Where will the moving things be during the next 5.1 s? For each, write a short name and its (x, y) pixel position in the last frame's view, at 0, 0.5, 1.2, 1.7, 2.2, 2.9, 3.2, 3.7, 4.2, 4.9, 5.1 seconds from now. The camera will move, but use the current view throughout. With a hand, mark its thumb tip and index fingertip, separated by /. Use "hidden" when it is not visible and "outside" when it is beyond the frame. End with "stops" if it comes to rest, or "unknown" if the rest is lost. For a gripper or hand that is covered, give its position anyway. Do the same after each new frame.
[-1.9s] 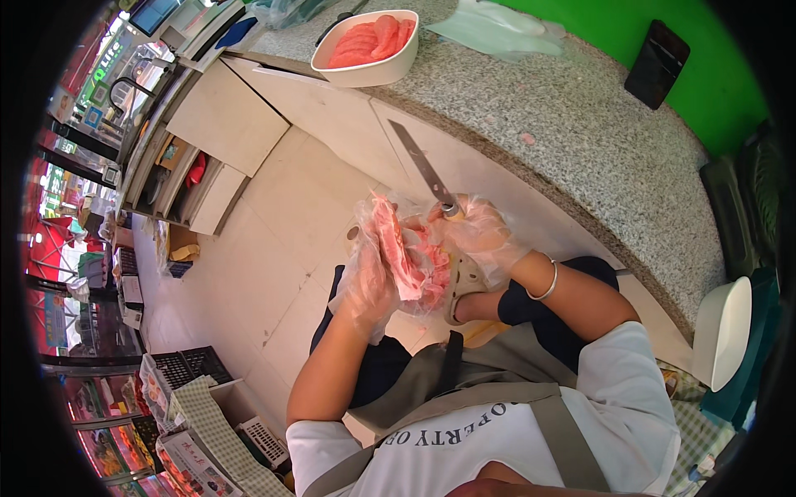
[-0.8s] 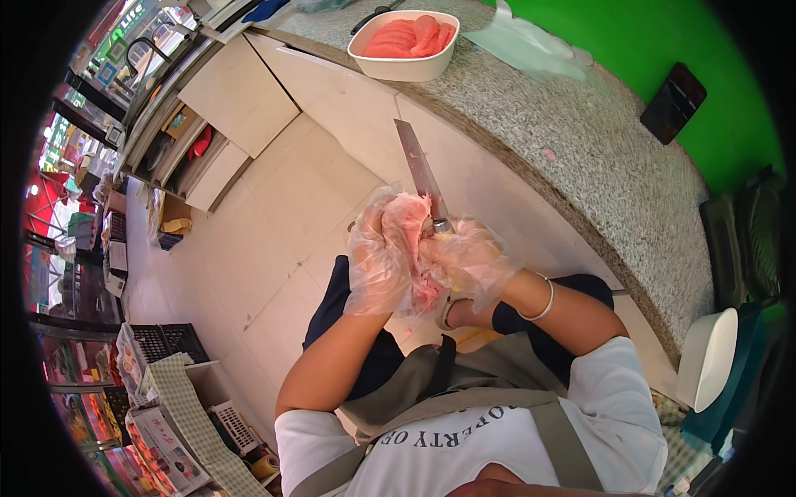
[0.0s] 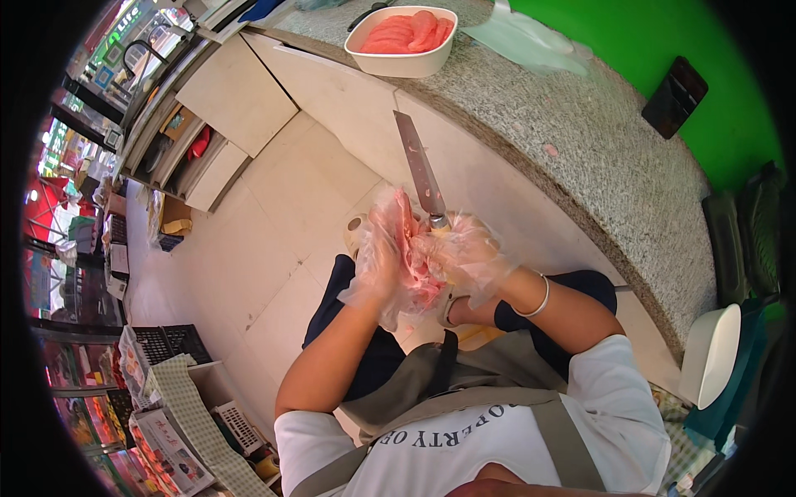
long knife with yellow handle: (425, 184) (426, 183) (417, 180) (450, 186) (441, 180) (465, 202) (449, 205) (430, 188) (427, 195) stops
pink pomelo segment: (403, 240) (401, 236) (397, 235) (388, 240) (399, 236) (363, 232) (349, 232) (377, 235) (384, 227) (396, 237) (386, 232)
left hand: (393, 211)/(400, 205) (401, 213)/(394, 200) (404, 213)/(404, 210) (372, 214)/(379, 202) (417, 217)/(409, 215) (342, 202)/(351, 203) (326, 206)/(341, 194) (381, 210)/(364, 198) (371, 196)/(390, 194) (386, 210)/(401, 192) (353, 198)/(380, 196)
right hand: (414, 241)/(416, 237) (428, 239)/(437, 238) (425, 244)/(431, 236) (432, 235)/(438, 249) (428, 222)/(424, 237) (437, 235)/(434, 251) (425, 245)/(420, 244) (409, 241)/(422, 241) (415, 245)/(416, 245) (418, 251)/(426, 248) (422, 245)/(423, 239)

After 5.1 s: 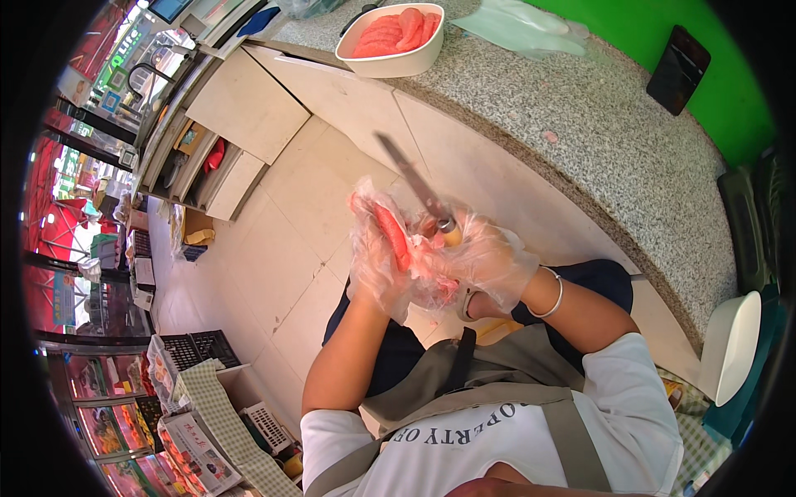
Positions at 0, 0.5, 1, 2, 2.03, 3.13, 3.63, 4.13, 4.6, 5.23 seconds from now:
long knife with yellow handle: (425, 195) (434, 191) (446, 187) (444, 194) (444, 193) (450, 177) (456, 168) (435, 189) (457, 167) (440, 181)
pink pomelo segment: (389, 232) (411, 239) (429, 247) (436, 252) (437, 252) (440, 256) stops
left hand: (355, 201)/(384, 196) (371, 203)/(407, 194) (393, 210)/(430, 199) (412, 212)/(436, 213) (412, 213)/(435, 212) (421, 216)/(442, 221) (410, 223)/(439, 221) (435, 220)/(445, 222) (428, 230)/(443, 226) (433, 225)/(441, 220)
right hand: (422, 243)/(426, 237) (434, 242)/(436, 233) (445, 232)/(443, 219) (453, 230)/(452, 219) (453, 230)/(453, 219) (457, 228)/(462, 221) (446, 226)/(448, 215) (454, 233)/(467, 224) (453, 231)/(456, 228) (456, 235)/(457, 227)

